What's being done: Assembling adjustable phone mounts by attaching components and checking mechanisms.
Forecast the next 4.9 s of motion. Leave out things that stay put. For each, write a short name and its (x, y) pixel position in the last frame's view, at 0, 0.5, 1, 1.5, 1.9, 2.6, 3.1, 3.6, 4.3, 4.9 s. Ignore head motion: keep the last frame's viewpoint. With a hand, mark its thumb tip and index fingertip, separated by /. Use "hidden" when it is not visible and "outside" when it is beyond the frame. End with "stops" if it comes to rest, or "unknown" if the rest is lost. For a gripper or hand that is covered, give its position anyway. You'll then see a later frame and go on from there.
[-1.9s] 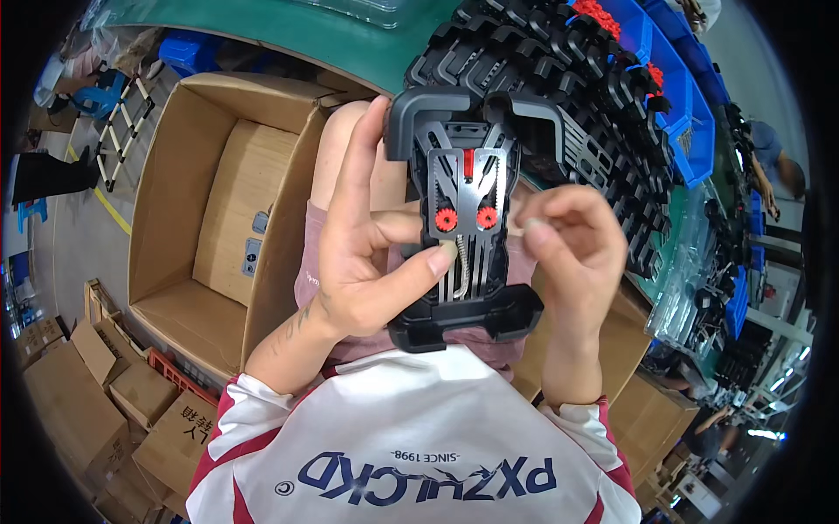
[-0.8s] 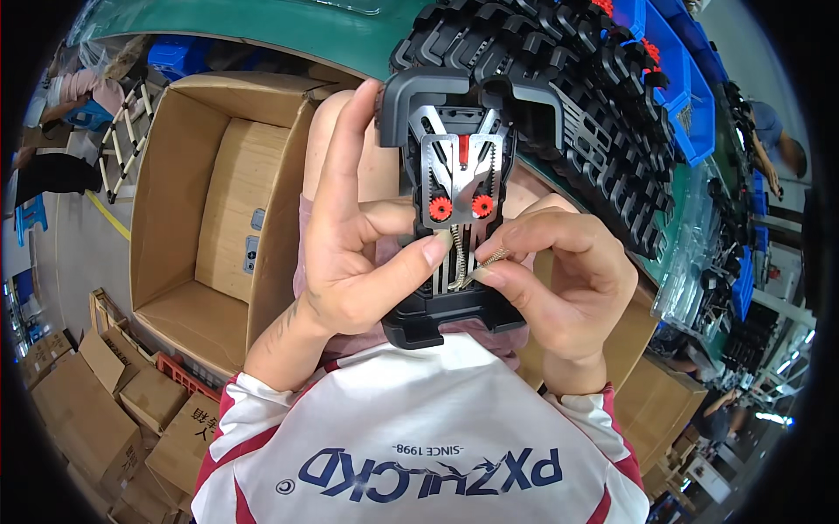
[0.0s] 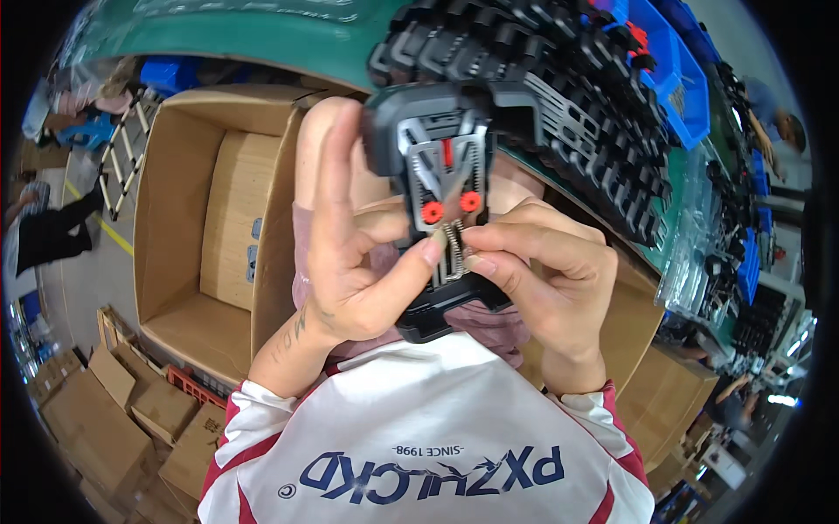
black phone mount with red gears: (450, 206) (502, 217) (553, 233) (538, 218) (498, 204) (368, 189) (415, 234) (448, 251) (382, 208) (396, 211)
small metal spring: (460, 244) (504, 261) (560, 260) (553, 248) (517, 235) (416, 191) hidden hidden hidden hidden
black plastic cover plate: hidden hidden hidden hidden (618, 300) (544, 265) (518, 268) (506, 295) (408, 230) (400, 209)
left hand: (406, 244)/(325, 108) (502, 243)/(480, 144) (544, 255)/(525, 182) (528, 265)/(531, 205) (488, 247)/(496, 198) (382, 228)/(360, 194) (406, 250)/(387, 187) (414, 256)/(414, 190) (375, 237)/(346, 178) (389, 226)/(388, 183)
right hand: (468, 263)/(464, 239) (613, 291)/(613, 286) (525, 287)/(531, 285) (605, 312)/(604, 308) (620, 325)/(609, 287) (467, 278)/(532, 182) (441, 247)/(488, 160) (438, 249)/(470, 162) (437, 214)/(444, 192) (420, 223)/(444, 225)

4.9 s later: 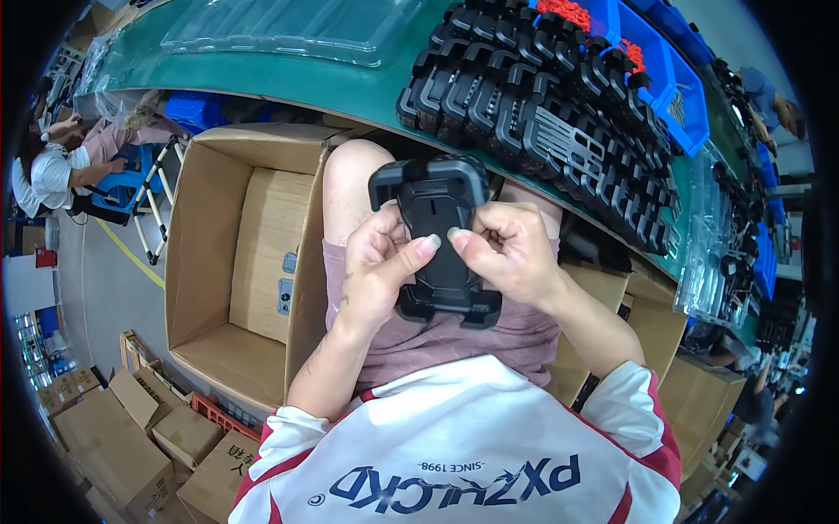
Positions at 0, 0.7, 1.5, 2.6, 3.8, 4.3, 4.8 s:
black phone mount with red gears: (437, 240) (448, 211) (293, 228) hidden hidden hidden hidden
black plastic cover plate: (440, 238) (436, 233) (287, 241) hidden hidden hidden hidden
black mount base plate: hidden hidden hidden hidden (314, 243) (285, 228) (416, 230)
left hand: (431, 253)/(429, 215) (460, 230)/(387, 152) (327, 221)/(263, 165) (354, 253)/(348, 242) (317, 247)/(308, 240) (278, 231)/(283, 225) (403, 257)/(415, 208)
right hand: (458, 250)/(479, 251) (452, 205)/(462, 154) (353, 340)/(381, 204) (728, 74)/(729, 71) (573, 10)/(575, 17) outside (551, 235)/(552, 208)

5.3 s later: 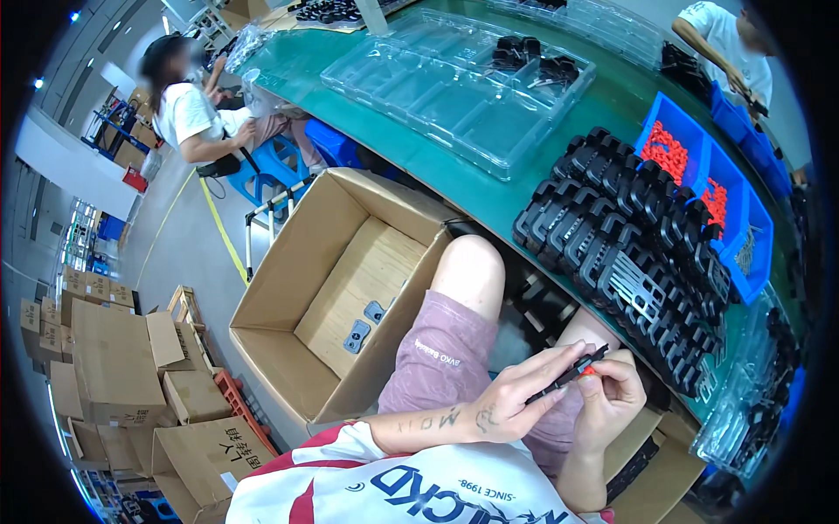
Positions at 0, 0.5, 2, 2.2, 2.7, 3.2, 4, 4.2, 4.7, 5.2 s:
black mount base plate: (566, 375) (580, 377) (563, 356) (553, 358) (540, 363) (533, 360) (528, 355) (529, 360) (530, 365) (529, 357)
red plastic lock button: (587, 371) (589, 364) (576, 337) (565, 340) (553, 346) (548, 344) (543, 339) (545, 347) (547, 349) (545, 341)
black corner claw with toothed metal arm: hidden hidden hidden (746, 370) (589, 340) (569, 342) (567, 338) (570, 350) (573, 353) (570, 343)
left hand: (557, 391)/(583, 348) (575, 392)/(589, 356) (556, 359)/(568, 328) (544, 368)/(560, 336) (517, 349)/(546, 333) (507, 347)/(540, 331) (527, 362)/(535, 331) (532, 371)/(539, 337) (524, 365)/(541, 341) (527, 359)/(535, 353)
right hand: (574, 372)/(590, 353) (636, 383)/(663, 359) unknown

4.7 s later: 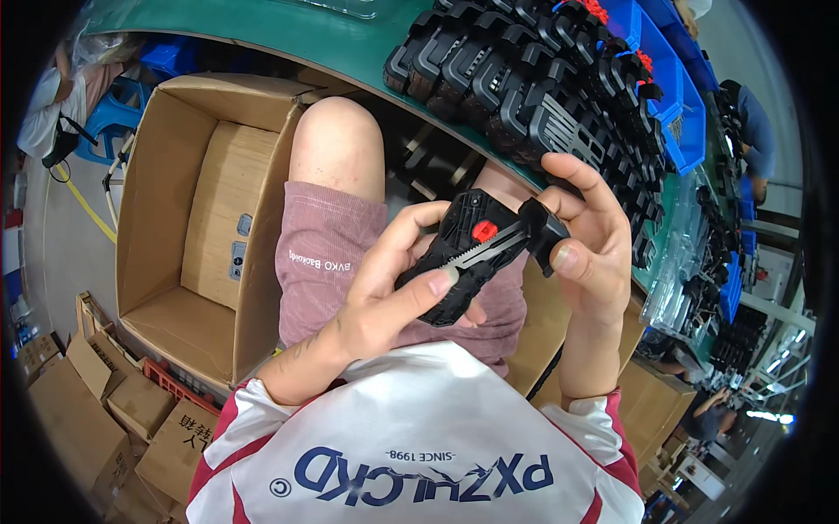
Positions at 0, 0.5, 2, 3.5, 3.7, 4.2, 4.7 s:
black mount base plate: (463, 258) (455, 244) outside (444, 297) (443, 299) (443, 288) (446, 306)
red plastic lock button: (484, 232) (472, 219) outside (475, 269) (473, 270) (469, 261) (468, 271)
black corner claw with toothed metal arm: (524, 234) (513, 219) outside (531, 277) (528, 283) (522, 280) (512, 276)
black corner claw with toothed metal arm: hidden hidden hidden (467, 225) (463, 230) (457, 228) (447, 241)
left hand: (457, 262)/(470, 220) (453, 247)/(460, 237) outside (424, 311)/(451, 291) (419, 317)/(453, 288) (442, 304)/(450, 291) (451, 281)/(427, 310)
right hand: (543, 257)/(546, 153) (530, 241)/(533, 142) (770, 367)/(734, 405) (498, 211)/(499, 175) (492, 216)/(496, 179) (481, 237)/(486, 185) (459, 242)/(458, 216)

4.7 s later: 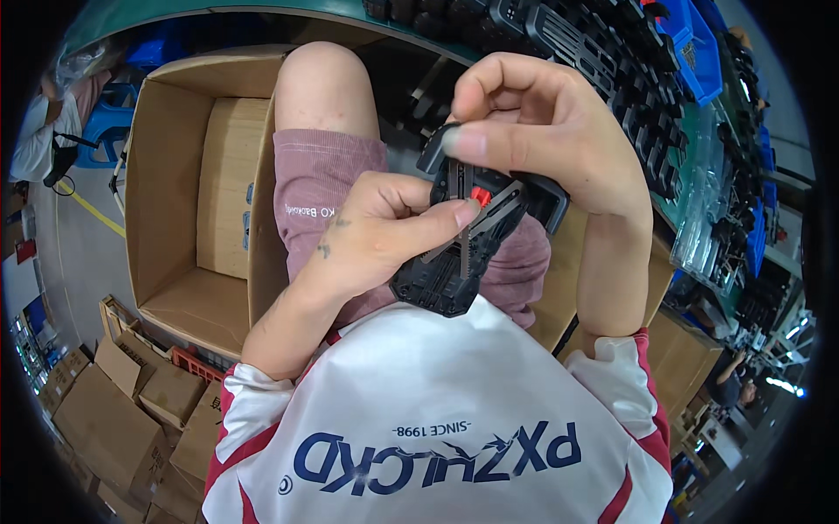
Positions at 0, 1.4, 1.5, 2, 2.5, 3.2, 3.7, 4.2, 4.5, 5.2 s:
black mount base plate: (459, 238) (401, 126) (396, 117) (414, 120) (410, 111) (421, 118) (476, 161) (556, 137) (462, 120) (462, 105)
red plastic lock button: (480, 196) (391, 72) (387, 64) (403, 49) (393, 43) (409, 58) (481, 107) (558, 88) (457, 69) (465, 56)
black corner claw with toothed metal arm: (531, 199) (428, 25) (424, 16) outside outside outside (553, 74) (620, 78) (517, 42) (535, 16)
black corner claw with toothed metal arm: (448, 155) (339, 48) (336, 44) (339, 18) (330, 7) (339, 25) (420, 60) (495, 27) (390, 20) (407, 16)
wide black clamp with slotted metal plate: hidden (602, 53) (589, 65) (433, 174) (436, 170) (433, 178) (474, 232) (558, 211) (472, 184) (462, 171)
left hand: (461, 209)/(437, 245) (381, 99)/(401, 109) (382, 91)/(397, 118) (385, 83)/(402, 101) (367, 92)/(391, 93) (413, 180)/(413, 113) (432, 225)/(451, 151) (529, 193)/outside (445, 142)/(320, 18) (431, 157)/(348, 11)
right hand: (461, 154)/(457, 126) (603, 108)/(621, 72) (602, 167)/(638, 121) (481, 235)/(485, 229) (485, 233)/(490, 227) (473, 243)/(481, 235) (482, 191)/(497, 87) (545, 182)/(564, 66) (679, 10)/outside outside

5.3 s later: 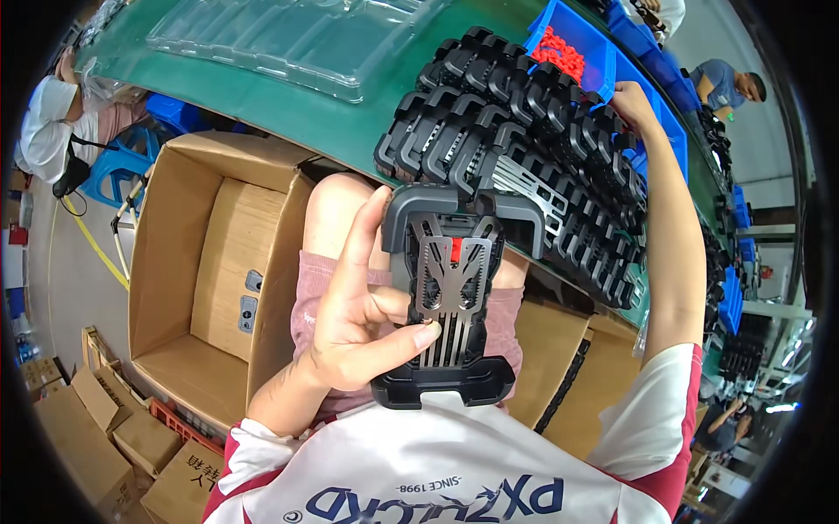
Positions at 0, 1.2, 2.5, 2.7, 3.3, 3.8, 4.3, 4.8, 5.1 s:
black mount base plate: (450, 291) (464, 300) (462, 303) (462, 305) (450, 310) (452, 288) (428, 255) (424, 261) (426, 293)
red plastic lock button: (456, 249) (471, 254) (473, 260) (474, 262) (467, 252) (462, 242) (429, 212) (424, 216) (430, 247)
black corner claw with toothed metal arm: (514, 212) (524, 216) (507, 244) (509, 237) (514, 216) (519, 197) (471, 166) (473, 162) (491, 201)
black corner claw with toothed metal arm: (417, 207) (433, 213) (445, 216) (447, 217) (464, 234) (423, 196) (389, 166) (380, 168) (380, 205)
wide black clamp with slotted metal plate: (446, 341) (461, 348) (454, 354) (454, 355) (453, 361) (449, 342) (430, 310) (425, 318) (426, 345)
small red gear: hidden (550, 286) (444, 311) (446, 313) (453, 308) (438, 294) (414, 260) (408, 266) (408, 301)
left hand: (421, 328)/(369, 193) (427, 342)/(375, 198) (430, 342)/(385, 207) (430, 341)/(382, 208) (427, 341)/(384, 205) (427, 330)/(378, 187) (400, 299)/(346, 171) (396, 301)/(330, 173) (397, 323)/(330, 190)
right hand: (609, 96)/(606, 106) (561, 289)/(559, 283) (450, 323)/(455, 301) (447, 322)/(455, 301) (451, 310)/(468, 286) (650, 82)/(652, 67) (614, 92)/(611, 97) (615, 99)/(611, 103) (615, 109)/(612, 112)

